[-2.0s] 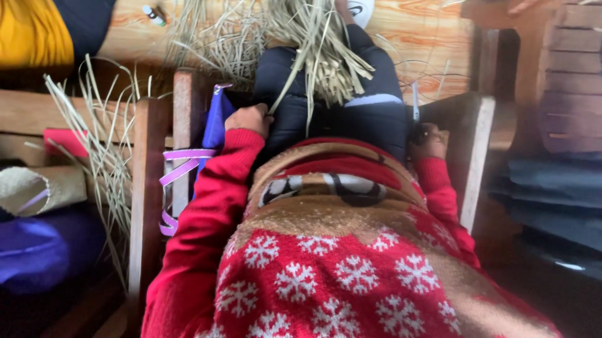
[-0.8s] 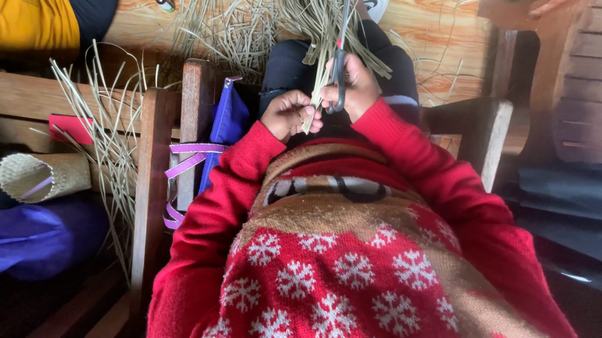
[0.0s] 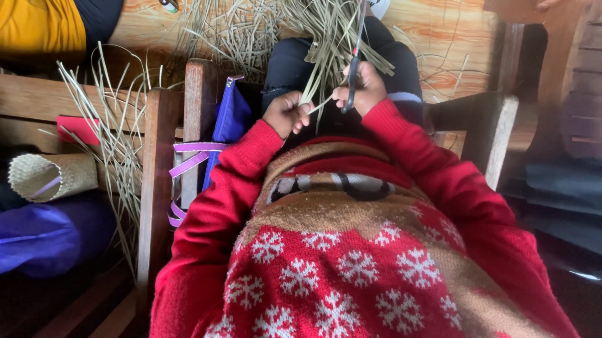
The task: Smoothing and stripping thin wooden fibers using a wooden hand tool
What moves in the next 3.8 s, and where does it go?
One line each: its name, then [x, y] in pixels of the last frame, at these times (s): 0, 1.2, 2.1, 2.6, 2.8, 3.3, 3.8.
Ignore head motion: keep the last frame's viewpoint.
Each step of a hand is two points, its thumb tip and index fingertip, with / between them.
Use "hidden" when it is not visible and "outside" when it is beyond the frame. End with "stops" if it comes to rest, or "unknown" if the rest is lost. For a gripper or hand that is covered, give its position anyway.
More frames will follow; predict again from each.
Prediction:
black-handled scissors: [356, 56] [347, 112] [331, 112] [329, 111] [328, 114] [332, 115] [421, 101]
small bunch of fiber strands: [318, 68] [301, 63] [326, 68] stops
left hand: [308, 105]/[311, 109] [289, 98]/[297, 100] [307, 112]/[315, 108] [310, 112]/[315, 120] [313, 115]/[317, 122] [314, 117]/[317, 123] unknown
right hand: [333, 92]/[347, 74] [357, 136]/[354, 122] [337, 134]/[328, 119] [335, 135]/[325, 122] [332, 135]/[325, 125] [340, 136]/[337, 129] [406, 123]/[410, 110]

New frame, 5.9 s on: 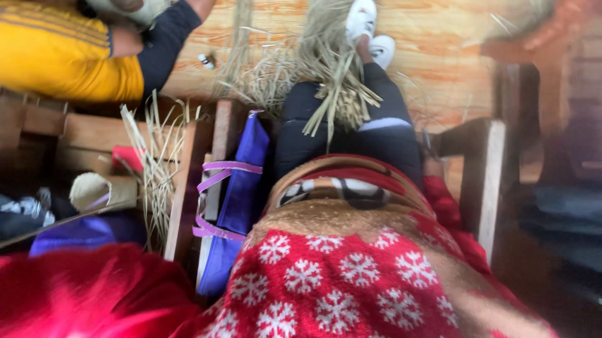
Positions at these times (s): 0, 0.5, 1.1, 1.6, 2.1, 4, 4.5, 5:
black-handled scissors: [426, 143] hidden hidden hidden hidden hidden hidden [417, 157]
flat wooden smoothing tool: hidden hidden [441, 124] [351, 106] [446, 32] [380, 102] [433, 69] [481, 48]
long thin fiber strip: hidden [243, 138] [258, 146] [268, 151] [309, 127] [325, 131] [277, 132] [336, 166]
right hand: [414, 159]/[412, 152] [429, 156]/[427, 157] [437, 127]/[442, 121] [342, 115]/[346, 109] [418, 51]/[424, 48] [357, 92]/[365, 112] [418, 56]/[404, 69] [467, 46]/[482, 31]

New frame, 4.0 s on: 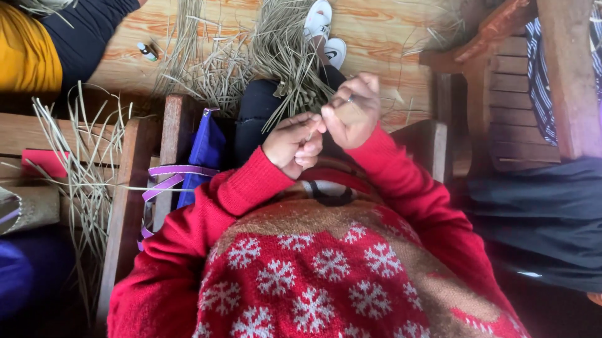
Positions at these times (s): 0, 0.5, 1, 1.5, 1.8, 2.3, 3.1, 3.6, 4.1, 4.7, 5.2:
flat wooden smoothing tool: [350, 111] [397, 79] [431, 56] [331, 112] [383, 74] [357, 106] [355, 115] [443, 65] [435, 45] [426, 52] [342, 95]
long thin fiber strip: [296, 141] [246, 143] [308, 173] [287, 134] [320, 156] [307, 131] [318, 129] [303, 128] [307, 134] [322, 122] [306, 90]
left hand: [318, 122]/[321, 132] [312, 123]/[308, 120] [309, 168]/[300, 174] [321, 136]/[320, 139] [310, 159]/[303, 171] [323, 129]/[323, 126] [319, 126]/[323, 132] [299, 131]/[297, 135] [299, 137]/[298, 144] [305, 136]/[304, 144] [303, 96]/[306, 89]
right hand: [328, 101]/[336, 120] [384, 66]/[369, 77] [419, 53]/[431, 40] [317, 112]/[329, 124] [379, 86]/[386, 95] [337, 103]/[347, 121] [331, 114]/[331, 117] [426, 57]/[410, 58] [420, 40]/[416, 55] [406, 47]/[416, 55] [323, 105]/[334, 115]

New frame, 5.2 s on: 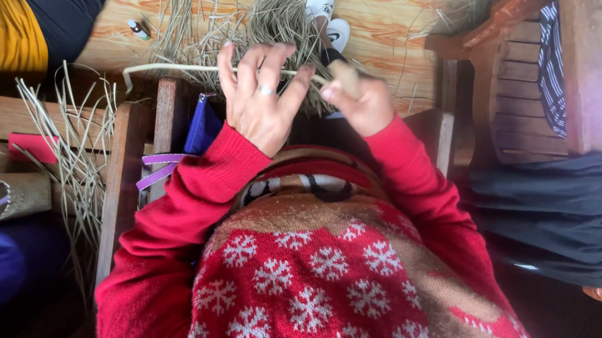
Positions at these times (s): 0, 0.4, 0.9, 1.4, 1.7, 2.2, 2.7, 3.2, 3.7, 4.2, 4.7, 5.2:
flat wooden smoothing tool: [344, 81] [415, 62] [468, 69] [345, 96] [335, 91] [411, 36] [318, 108] [322, 101] [421, 49] [329, 87] [422, 49] [389, 54]
long thin fiber strip: [306, 75] [335, 105] [351, 86] [328, 106] [320, 103] [344, 100] [338, 102] [351, 88] [328, 86] [334, 92] [348, 83] [354, 75]
left hand: [303, 82]/[306, 74] [309, 105]/[313, 109] [282, 115]/[299, 109] [321, 106]/[312, 108] [316, 108]/[310, 110] [282, 145]/[294, 148] [306, 122]/[305, 122] [303, 134]/[300, 141] [213, 99]/[216, 116] [279, 131]/[277, 135] [261, 123]/[265, 126] [250, 121]/[260, 121]
right hand: [324, 91]/[335, 103] [385, 59]/[391, 54] [444, 51]/[438, 55] [335, 87]/[338, 97] [329, 86]/[332, 101] [403, 33]/[407, 60] [304, 95]/[313, 116] [307, 98]/[314, 118] [412, 50]/[420, 77] [328, 90]/[323, 100] [416, 40]/[406, 61] [380, 44]/[384, 73]

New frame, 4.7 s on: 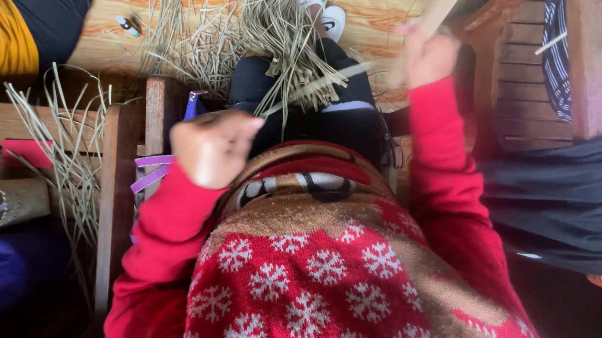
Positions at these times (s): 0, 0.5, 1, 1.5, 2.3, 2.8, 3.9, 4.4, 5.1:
flat wooden smoothing tool: [421, 34] [387, 40] [308, 103] [404, 44] [313, 85] [345, 59] [287, 94] [321, 48] [300, 102]
long thin fiber strip: [343, 73] [350, 64] [328, 102] [345, 79] [327, 90] [315, 85] [286, 120] [297, 108] [328, 105]
left hand: [252, 120]/[258, 123] [242, 118]/[252, 118] [284, 122]/[285, 126] [223, 120]/[224, 133] [279, 132]/[271, 139] [242, 127]/[252, 126] [282, 128]/[279, 126] [261, 147]/[273, 146] [280, 122]/[273, 134]
right hand: [415, 24]/[404, 47] [378, 30]/[382, 60] [296, 95]/[301, 111] [391, 43]/[394, 66] [301, 81]/[310, 104] [337, 58]/[320, 64] [278, 100]/[298, 105] [312, 47]/[318, 42] [283, 91]/[288, 111]

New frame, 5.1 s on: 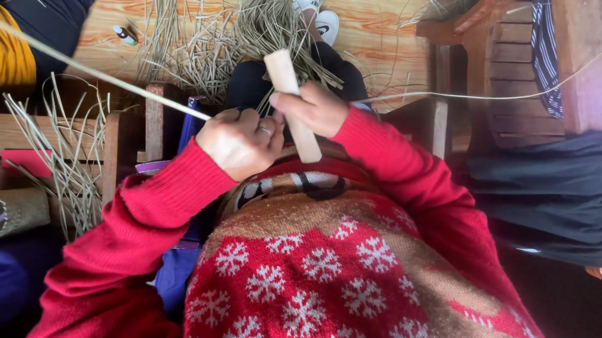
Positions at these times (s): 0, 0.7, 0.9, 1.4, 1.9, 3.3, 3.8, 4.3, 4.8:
flat wooden smoothing tool: [293, 106] [377, 56] [361, 53] [325, 82] [344, 70] [295, 103] [410, 50] [318, 99] [347, 57]
long thin fiber strip: [320, 108] [314, 90] [280, 115] [300, 110] [289, 90] [288, 120] [293, 85] [294, 109] [272, 84]
left hand: [274, 125]/[267, 137] [196, 141]/[184, 144] [249, 140]/[249, 142] [259, 138]/[260, 148] [266, 109]/[256, 124] [283, 125]/[281, 131] [183, 104]/[154, 128] [291, 115]/[278, 124] [132, 112]/[129, 127]
right hand: [275, 95]/[281, 115] [367, 61]/[376, 74] [342, 46]/[335, 63] [313, 77]/[324, 99] [334, 62]/[310, 63] [275, 99]/[291, 114] [400, 49]/[404, 76] [302, 92]/[295, 104] [336, 42]/[335, 71]

